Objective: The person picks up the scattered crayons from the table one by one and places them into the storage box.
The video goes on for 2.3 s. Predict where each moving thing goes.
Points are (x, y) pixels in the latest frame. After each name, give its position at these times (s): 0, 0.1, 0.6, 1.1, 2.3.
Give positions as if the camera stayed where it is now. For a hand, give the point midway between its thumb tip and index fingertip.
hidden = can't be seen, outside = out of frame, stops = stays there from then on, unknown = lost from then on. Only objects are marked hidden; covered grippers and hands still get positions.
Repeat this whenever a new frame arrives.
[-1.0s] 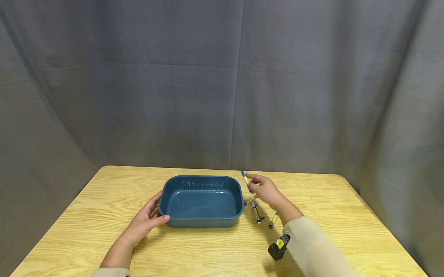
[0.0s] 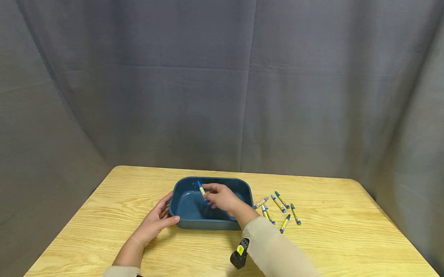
dark blue crayon with yellow wrapper: (203, 192) (199, 194) (190, 205) (188, 210) (189, 212)
right hand: (205, 187) (201, 190) (192, 202) (191, 206) (213, 189)

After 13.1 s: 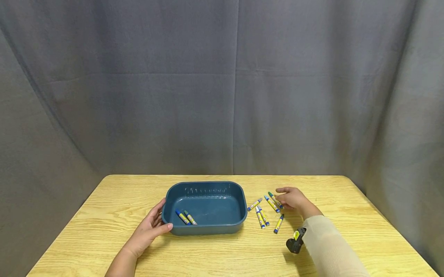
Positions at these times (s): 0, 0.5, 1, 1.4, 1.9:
green crayon with yellow wrapper: (275, 200) (275, 199) (275, 199) (275, 194) (259, 180)
right hand: (274, 191) (273, 196) (273, 196) (273, 189) (257, 177)

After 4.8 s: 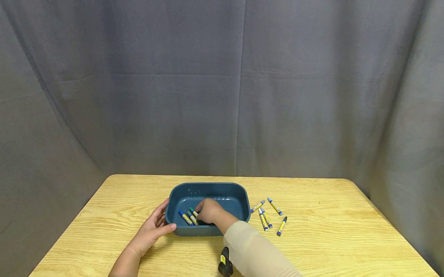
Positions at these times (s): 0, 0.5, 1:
right hand: (199, 211) (200, 208) (207, 196)

